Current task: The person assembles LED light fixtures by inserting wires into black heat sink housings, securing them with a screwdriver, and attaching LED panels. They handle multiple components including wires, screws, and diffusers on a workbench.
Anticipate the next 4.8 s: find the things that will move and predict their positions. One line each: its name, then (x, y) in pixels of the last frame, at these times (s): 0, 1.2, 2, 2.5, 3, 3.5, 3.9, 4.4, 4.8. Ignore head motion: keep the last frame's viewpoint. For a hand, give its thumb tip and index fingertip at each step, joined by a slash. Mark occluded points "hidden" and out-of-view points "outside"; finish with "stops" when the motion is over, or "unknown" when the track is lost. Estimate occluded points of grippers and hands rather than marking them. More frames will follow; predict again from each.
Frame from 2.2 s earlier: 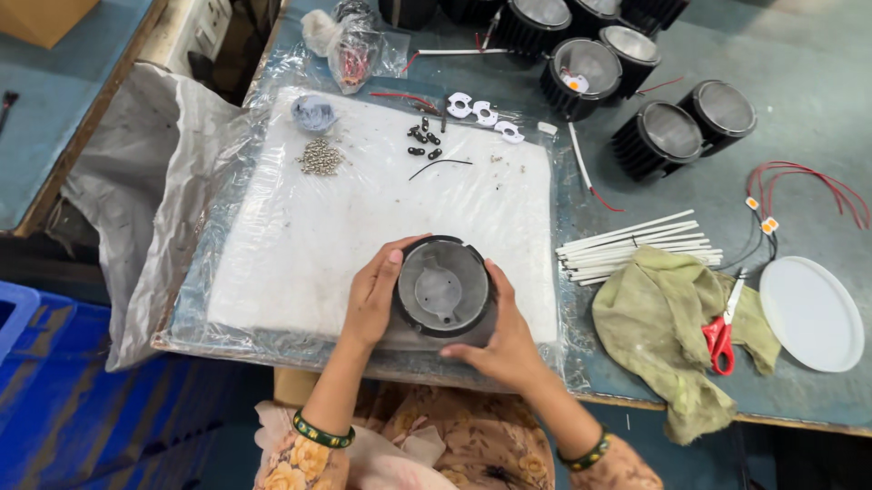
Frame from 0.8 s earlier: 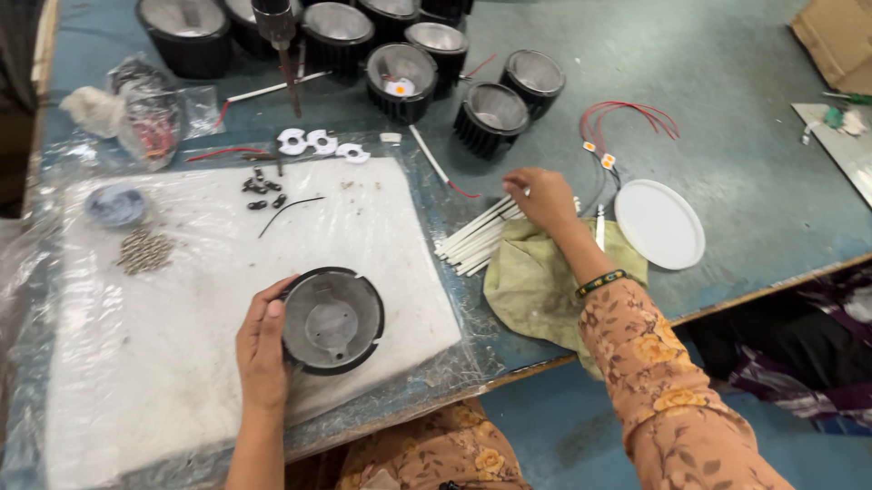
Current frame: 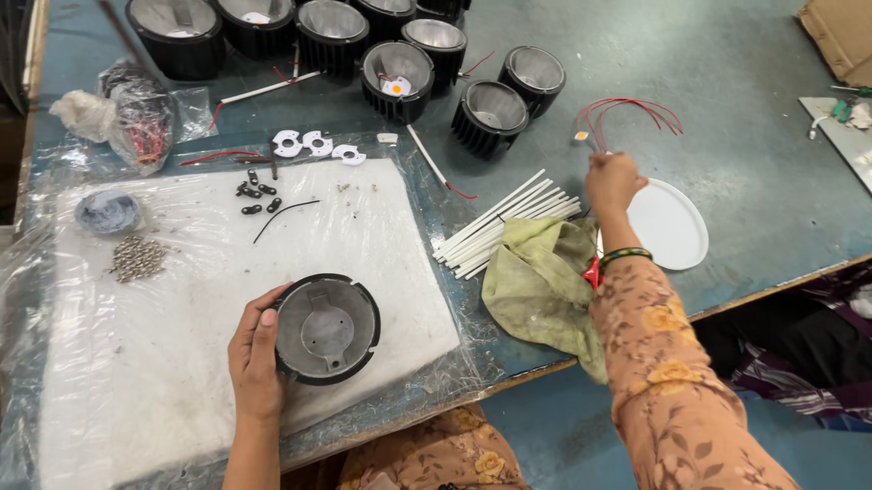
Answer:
LED chip with red and black wires: (606, 155) outside (401, 459) (356, 473) (298, 465) (299, 456) (300, 458) outside outside
white plastic LED holder: (349, 155) (349, 155) (357, 149) (356, 219) (351, 429) (326, 433) (325, 439) (333, 484) outside
left hand: (269, 311)/(289, 291) (378, 479)/(395, 433) (415, 456)/(418, 427) (365, 472)/(360, 450) (329, 463)/(328, 425) (339, 461)/(329, 423) (340, 461)/(334, 425) outside/(307, 486) outside
right hand: (595, 156)/(594, 154) (454, 340)/(452, 341) (366, 161)/(368, 147) (361, 206)/(350, 213) (368, 424)/(379, 426) (340, 452)/(333, 453) (350, 452)/(344, 451) (357, 489)/(342, 467) (372, 474)/(361, 474)

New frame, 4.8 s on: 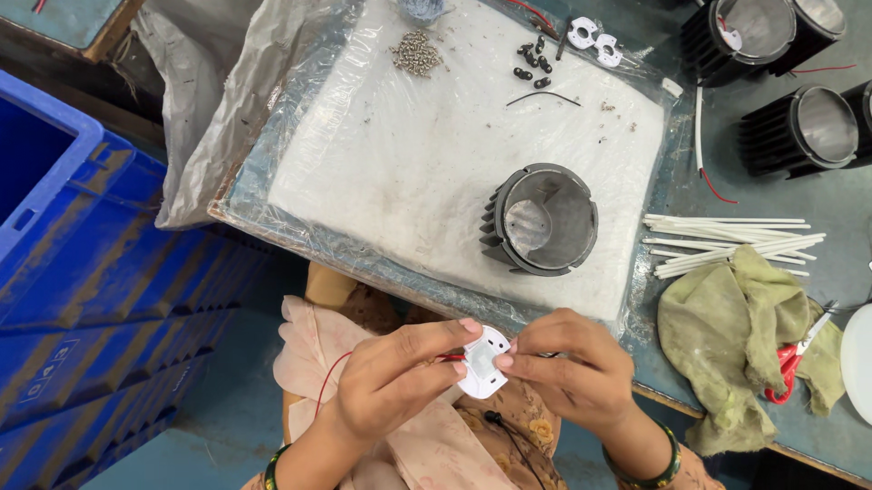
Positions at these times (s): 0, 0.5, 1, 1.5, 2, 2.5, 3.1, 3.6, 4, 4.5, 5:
LED chip with red and black wires: (482, 361) (479, 372) (477, 352) (451, 335) (436, 294) (415, 218) (426, 226) (425, 230) stops
white plastic LED holder: (482, 363) (480, 371) (478, 352) (431, 331) (417, 292) (399, 208) (399, 202) (401, 201) (403, 201) (408, 203) (409, 206)
flat paste applicator strip: hidden hidden hidden hidden hidden (459, 10) outside outside outside (433, 9) (437, 6)
left hand: (464, 372)/(457, 360) (460, 370)/(465, 352) (450, 362)/(453, 342) (434, 348)/(421, 328) (420, 296)/(413, 276) (408, 222)/(401, 210) (418, 231)/(408, 219) stops
right hand: (502, 364)/(506, 358) (491, 367)/(498, 368) (493, 341)/(500, 341) (472, 327)/(474, 330) (482, 306)/(500, 264) (458, 25)/(458, 3) outside outside outside outside outside

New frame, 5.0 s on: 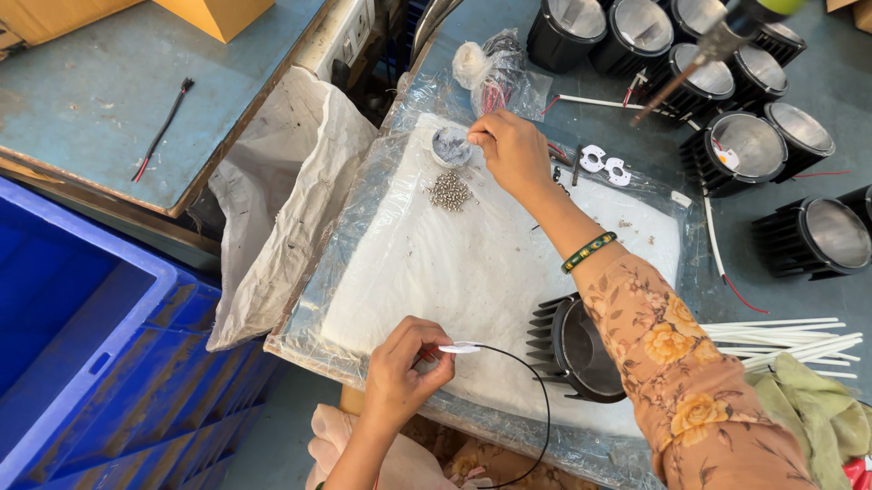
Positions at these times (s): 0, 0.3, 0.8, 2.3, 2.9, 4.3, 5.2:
LED chip with red and black wires: (458, 348) (457, 345) (455, 331) (455, 331) (463, 347) outside outside
white plastic LED holder: (458, 348) (457, 345) (455, 331) (455, 331) (463, 348) outside outside
flat paste applicator strip: (462, 143) (465, 130) (479, 117) (475, 129) (540, 262) (541, 483) outside
left hand: (450, 351)/(442, 341) (447, 349)/(439, 339) (449, 336)/(442, 329) (450, 335)/(443, 327) (453, 354)/(448, 344) outside outside
right hand: (473, 135)/(474, 136) (482, 118)/(480, 121) (503, 112)/(500, 114) (497, 131)/(493, 129) (577, 271)/(567, 256) (579, 480)/(573, 470) outside

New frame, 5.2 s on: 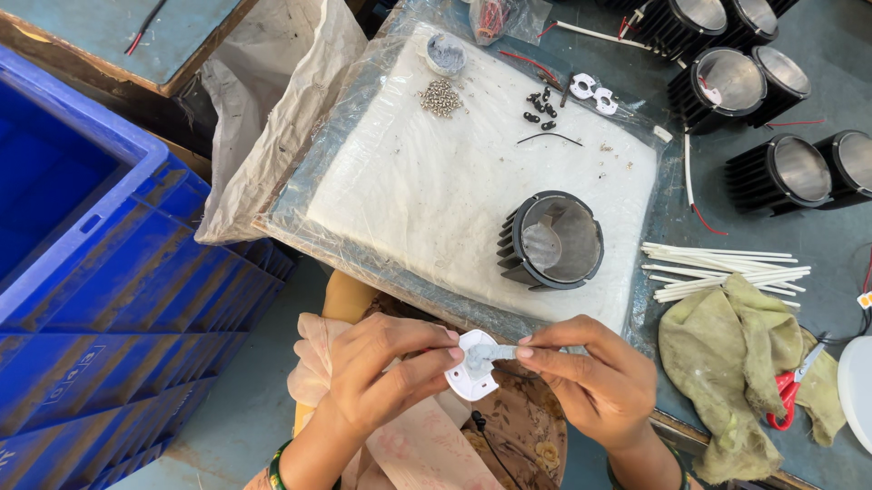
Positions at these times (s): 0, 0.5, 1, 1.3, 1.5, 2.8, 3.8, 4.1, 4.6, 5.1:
LED chip with red and black wires: (476, 362) (476, 352) (476, 358) (479, 362) (478, 362) (467, 350) (418, 331) (424, 331) (496, 342) (529, 362)
white plastic LED holder: (473, 365) (474, 354) (475, 360) (477, 366) (475, 366) (466, 353) (417, 335) (423, 335) (495, 345) (528, 365)
flat paste applicator strip: (496, 353) (522, 352) (508, 353) (513, 339) (509, 348) (517, 333) (458, 64) hidden hidden hidden
left hand: (466, 369)/(454, 351) (456, 358)/(456, 342) (459, 362)/(458, 348) (459, 369)/(460, 352) (459, 369)/(457, 351) (449, 361)/(447, 339) (410, 346)/(391, 323) (412, 347)/(395, 325) (482, 355)/(477, 330) (511, 364)/(510, 346)
right hand: (531, 355)/(528, 346) (554, 352)/(556, 349) (549, 347)/(544, 343) (556, 333)/(552, 331) (547, 338)/(547, 334) (554, 319)/(552, 316) (477, 72)/(471, 68) (483, 188)/(477, 166) (507, 360)/(535, 344) (532, 371)/(558, 364)

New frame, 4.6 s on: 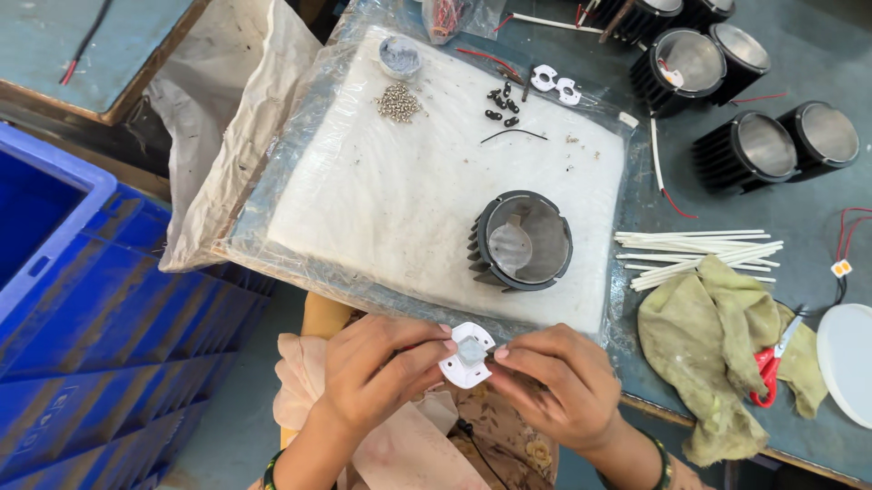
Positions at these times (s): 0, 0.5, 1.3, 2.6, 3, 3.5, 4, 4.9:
LED chip with red and black wires: (469, 353) (504, 370) (523, 296) (509, 252) (507, 267) (510, 275) (503, 267) (501, 271)
white plastic LED holder: (467, 355) (502, 372) (523, 297) (512, 252) (510, 269) (512, 277) (507, 267) (504, 274)
left hand: (455, 367)/(446, 343) (484, 373)/(480, 357) (498, 301)/(501, 297) (485, 245)/(487, 249) (487, 253)/(487, 260) (484, 270)/(488, 268) (488, 351)/(503, 280) (472, 301)/(490, 284)
right hand: (483, 368)/(507, 351) (509, 377)/(533, 369) (537, 303)/(544, 298) (540, 194)/(535, 187) (571, 274)/(544, 248) (566, 267)/(550, 256) (557, 272)/(547, 267) (559, 272)/(553, 269)

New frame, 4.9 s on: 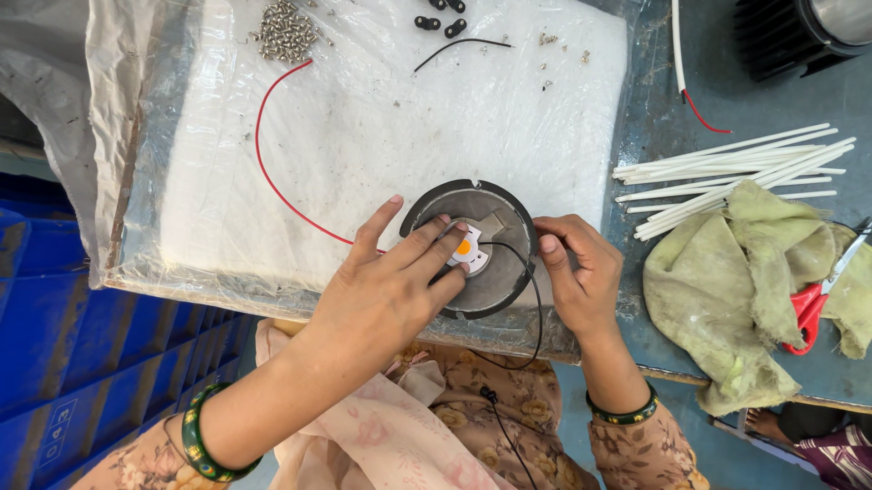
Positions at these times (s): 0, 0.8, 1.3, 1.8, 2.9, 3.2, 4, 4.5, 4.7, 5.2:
LED chip with red and black wires: (463, 246) (465, 245) (467, 238) stops
white plastic LED holder: (467, 249) (468, 247) (472, 240) (475, 237) (475, 229) (475, 231) (474, 229) (474, 236) stops
green electric screwdriver: hidden hidden hidden hidden hidden hidden hidden hidden (781, 216) (781, 170)
left hand: (430, 290)/(452, 264) (430, 281)/(455, 260) (438, 272)/(464, 251) (443, 267)/(467, 249) (453, 261)/(467, 247) (452, 261)/(469, 246) (441, 265)/(470, 240) (449, 265)/(469, 249) stops
right hand: (540, 232)/(536, 223) (556, 197)/(546, 192) (562, 79)/(567, 77) (555, 53)/(562, 46) (505, 249)/(493, 238) (500, 242)/(492, 226) unknown

